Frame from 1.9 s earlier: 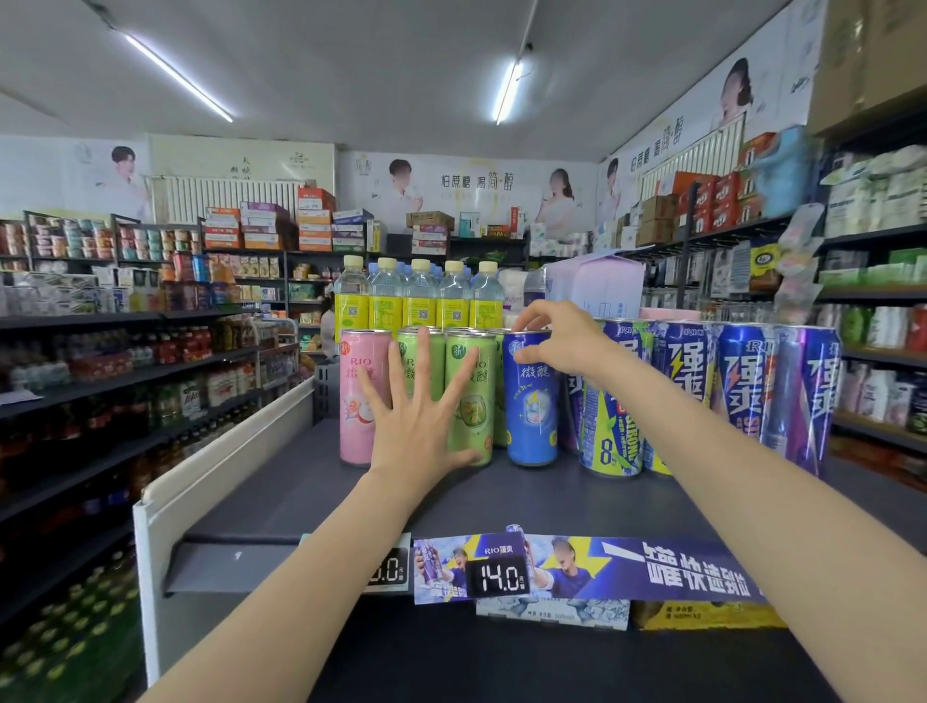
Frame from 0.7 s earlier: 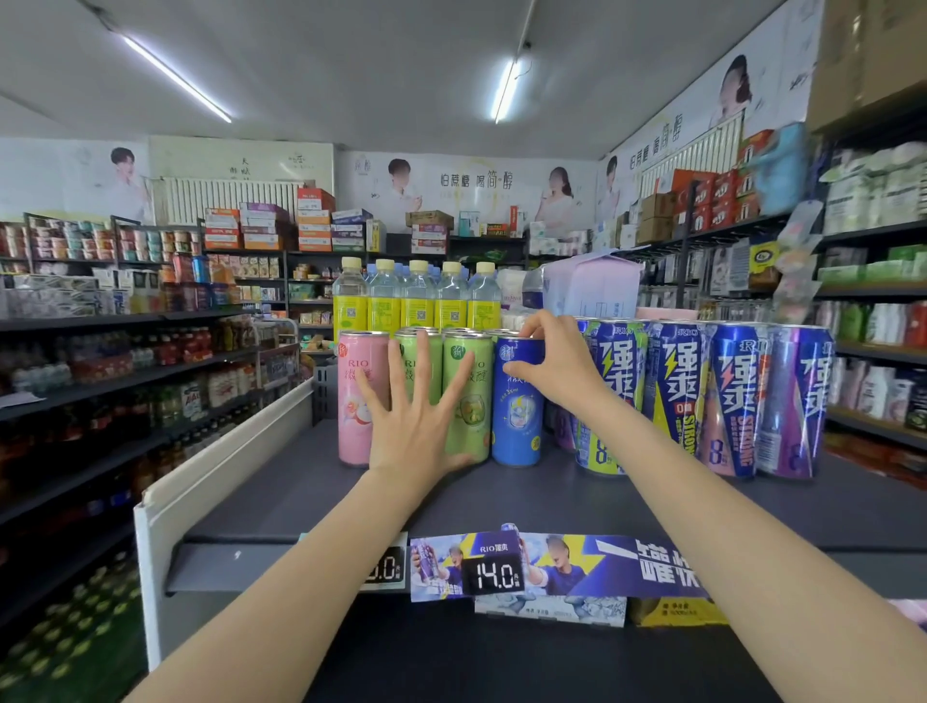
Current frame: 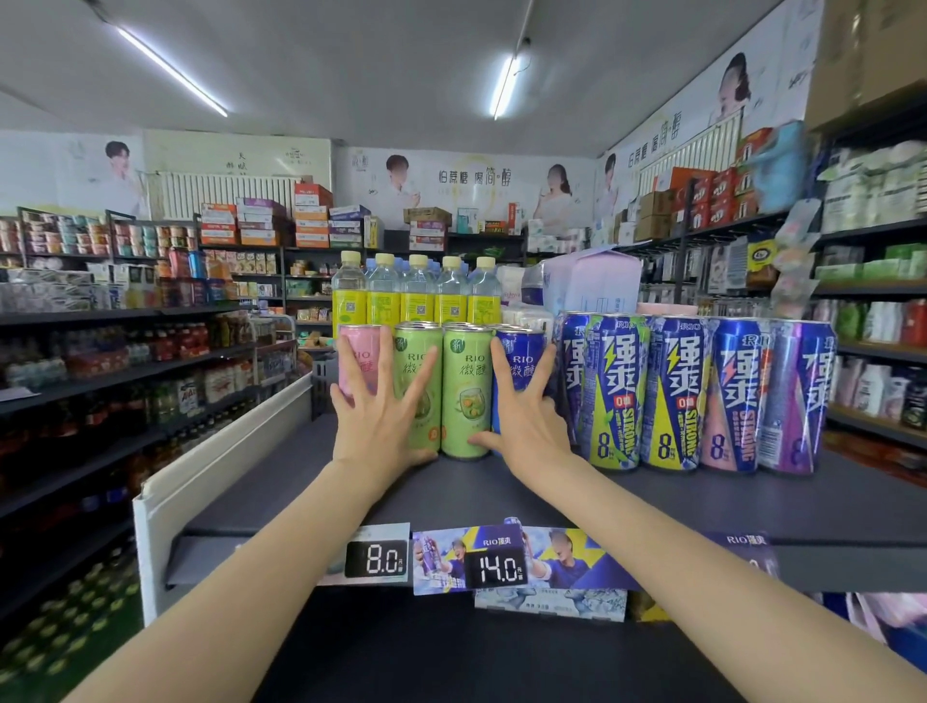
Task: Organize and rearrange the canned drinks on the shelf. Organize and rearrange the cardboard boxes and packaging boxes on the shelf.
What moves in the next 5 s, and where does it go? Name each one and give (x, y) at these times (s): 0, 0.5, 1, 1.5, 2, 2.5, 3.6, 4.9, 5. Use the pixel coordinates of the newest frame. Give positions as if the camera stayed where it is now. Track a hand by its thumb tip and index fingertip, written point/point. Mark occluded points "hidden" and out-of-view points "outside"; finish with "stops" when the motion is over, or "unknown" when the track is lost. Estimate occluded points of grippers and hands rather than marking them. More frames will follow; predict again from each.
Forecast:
yellow beer multipack: (649, 607) (649, 607) (649, 607) (649, 607) (649, 607) (649, 607) (723, 552) (753, 664) (753, 664)
white and navy lion beer box: (550, 604) (550, 604) (550, 604) (550, 604) (550, 604) (550, 604) (550, 604) (557, 551) (555, 551)
left hand: (444, 450)/(432, 343) (436, 453)/(431, 341) (399, 429)/(368, 325) (380, 438)/(322, 360) (383, 425)/(363, 371) (563, 561)/(574, 511) (718, 649)/(667, 579) (523, 628)/(471, 573) (521, 629)/(472, 577)
right hand: (472, 430)/(498, 334) (471, 430)/(495, 334) (515, 431)/(543, 331) (511, 446)/(549, 359) (563, 448)/(596, 362) (721, 562)/(731, 492) (723, 584)/(778, 563) (615, 615)/(618, 555) (620, 618)/(618, 556)

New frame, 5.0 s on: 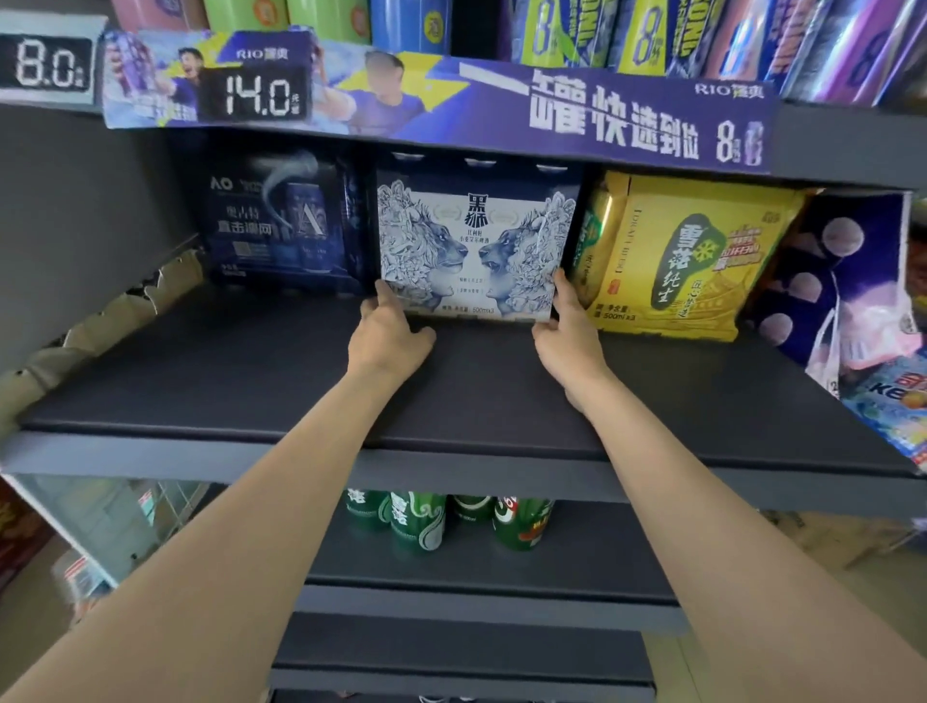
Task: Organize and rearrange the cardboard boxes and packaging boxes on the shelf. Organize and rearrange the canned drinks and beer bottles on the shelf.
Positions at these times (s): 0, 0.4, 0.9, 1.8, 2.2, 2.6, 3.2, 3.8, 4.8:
white and navy lion beer box: (472, 238) (481, 284) stops
tall green Tsingtao can with red rim: (521, 520) (521, 520) (529, 483) (564, 480) (594, 462) (596, 480) (596, 480) (599, 452) (604, 458)
tall green Tsingtao can with red rim: (472, 507) (472, 507) (472, 507) (472, 507) (472, 507) (479, 511) (546, 506) stops
tall green and silver Snow can: (419, 520) (419, 520) (419, 520) (427, 517) (432, 513) (431, 512) (478, 489) (492, 461) (494, 457)
left hand: (426, 326)/(376, 273) (441, 480)/(458, 442) (492, 544)/(489, 504) (445, 515)/(387, 486) (453, 511)/(394, 482) (451, 514)/(394, 477) (493, 517)/(443, 452) (513, 491)/(457, 440) (507, 495)/(470, 453)
right hand: (544, 323)/(558, 262) (634, 447)/(630, 397) (509, 546)/(534, 478) (532, 508)/(570, 474) (557, 484)/(613, 455) (448, 551)/(481, 457) (522, 510)/(541, 477) (563, 473)/(601, 435) (572, 485)/(602, 445)

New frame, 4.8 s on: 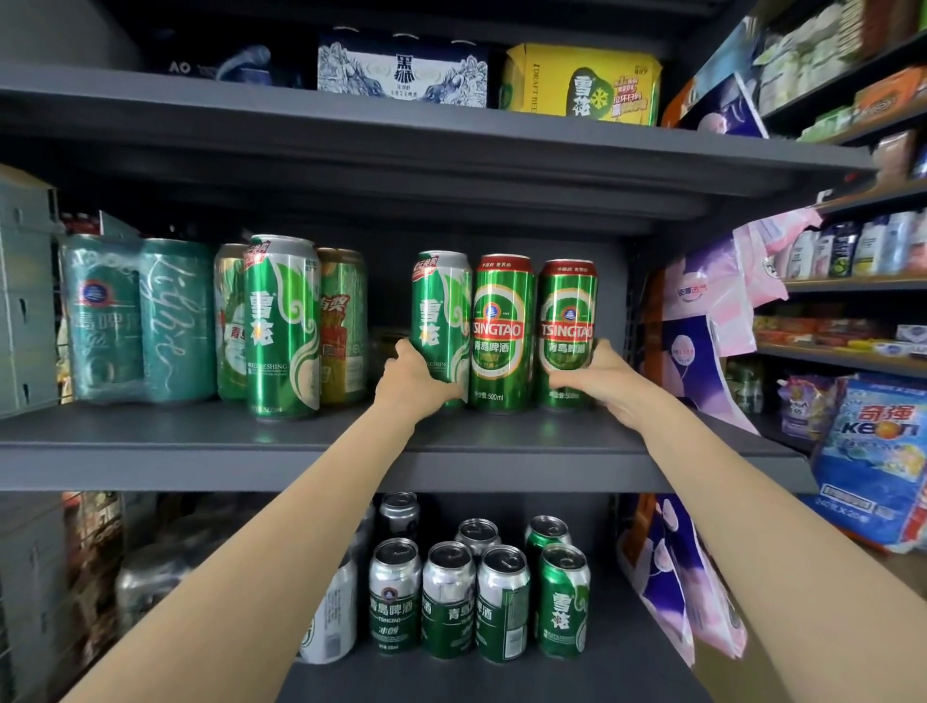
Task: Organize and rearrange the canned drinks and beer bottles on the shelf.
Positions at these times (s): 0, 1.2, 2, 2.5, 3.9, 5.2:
tall green and silver Snow can: (282, 326) (282, 326) (282, 326) (285, 323) (394, 326) (396, 325)
left hand: (462, 390)/(415, 354) (487, 382)/(414, 353) (476, 389)/(420, 344) (319, 356)/(251, 322) (435, 379)/(409, 266) (393, 376)/(419, 292)
right hand: (540, 385)/(567, 353) (512, 375)/(586, 311) (530, 373)/(597, 317) (481, 347)/(498, 295) (515, 368)/(592, 300) (564, 391)/(605, 318)

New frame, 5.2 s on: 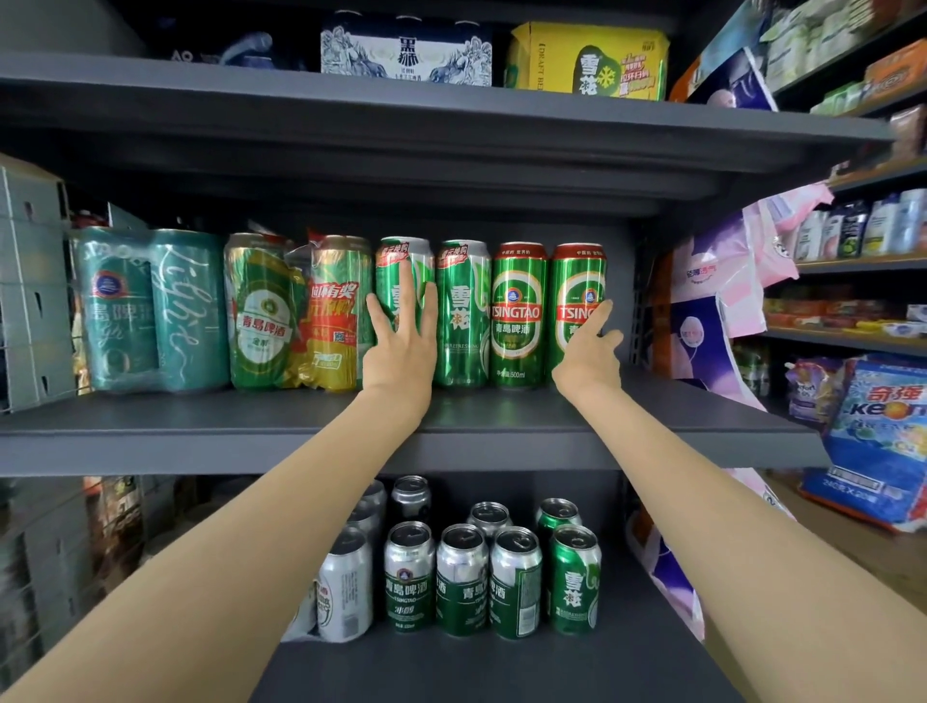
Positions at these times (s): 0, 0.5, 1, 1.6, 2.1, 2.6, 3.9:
short silver and green Tsingtao can: (408, 574) (411, 574) (414, 574) (408, 569) (408, 543) (405, 513) (405, 513)
short silver and green Tsingtao can: (462, 580) (462, 580) (462, 580) (456, 577) (452, 578) (404, 582) (401, 584)
short silver and green Tsingtao can: (516, 583) (516, 583) (516, 583) (516, 583) (516, 583) (516, 583) (481, 591)
left hand: (403, 361)/(428, 277) (436, 578)/(459, 562) (433, 586)/(435, 518) (390, 616)/(398, 547) (392, 536)/(398, 489) (359, 595)/(336, 523) (404, 585)/(398, 513)
right hand: (573, 373)/(613, 299) (585, 479)/(605, 415) (562, 579)/(556, 519) (452, 583)/(450, 516) (455, 585)/(448, 521) (410, 580)/(410, 536) (465, 584)/(473, 539)

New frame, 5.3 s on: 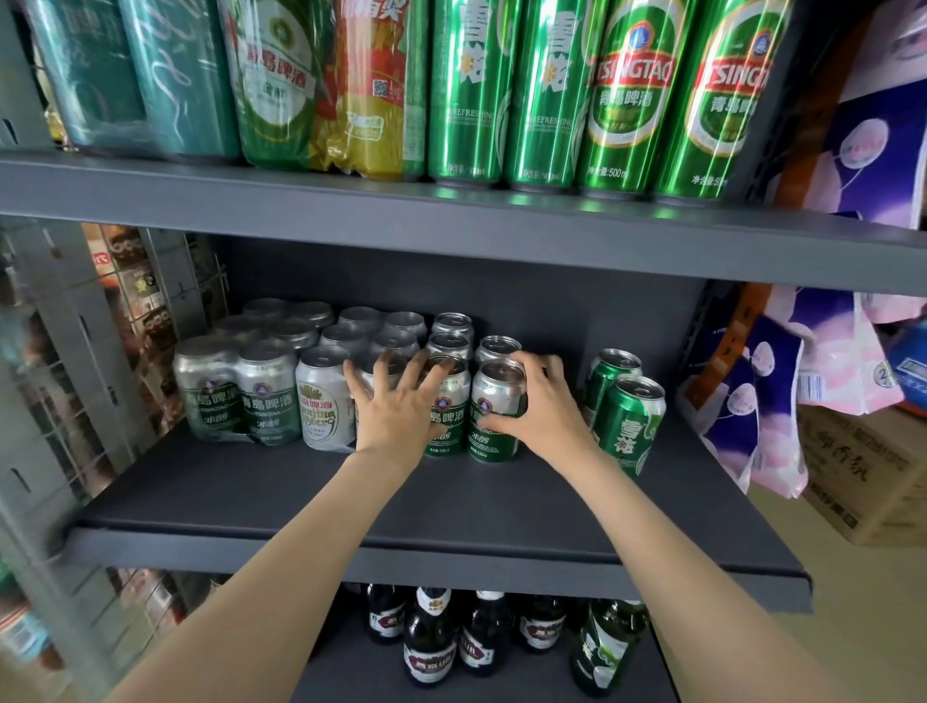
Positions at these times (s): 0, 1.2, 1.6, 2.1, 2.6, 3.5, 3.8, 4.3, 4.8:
short green Snow can: (629, 426) (600, 427) (550, 415) stops
short green Snow can: (610, 377) (610, 377) (610, 377) (610, 377) (616, 406) (604, 417) stops
left hand: (446, 416)/(443, 345) (495, 400)/(494, 354) (492, 401)/(493, 354) (526, 398)/(515, 340) (558, 407)/(547, 360) (559, 405)/(544, 360) (556, 404)/(544, 359) (520, 530)/(532, 492) (543, 696)/(563, 659)
right hand: (477, 421)/(505, 355) (603, 429)/(601, 383) (556, 422)/(551, 374) (632, 365)/(610, 329) (605, 406)/(599, 365) (596, 414)/(605, 368) (599, 414)/(602, 367) (615, 513)/(627, 441) (622, 652)/(627, 616)

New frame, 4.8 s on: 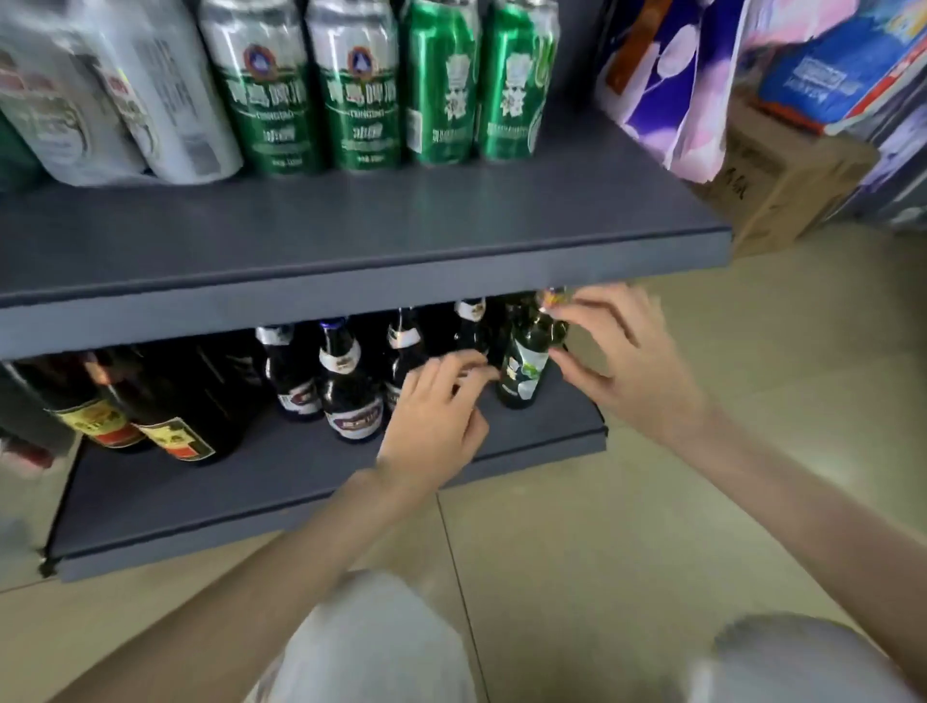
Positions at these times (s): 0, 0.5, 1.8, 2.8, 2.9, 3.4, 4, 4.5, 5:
green glass beer bottle: (529, 355) (526, 337) (502, 348) (503, 347) (504, 348) (518, 347) (548, 330) stops
green glass beer bottle: hidden hidden (529, 295) (534, 294) (532, 275) stops
left hand: (472, 404)/(488, 370) (540, 374)/(507, 329) (529, 386)/(485, 347) (521, 394)/(484, 349) (495, 395)/(467, 361) (452, 388)/(442, 364) (438, 385)/(430, 359) (378, 375)/(352, 351) (379, 394)/(317, 352)
right hand: (549, 340)/(553, 303) (537, 374)/(537, 338) (516, 340)/(530, 298) (529, 341)/(539, 303) (554, 331)/(563, 308) (501, 381)/(524, 325) (530, 362)/(558, 315) (480, 399)/(496, 347) (410, 414)/(432, 365)

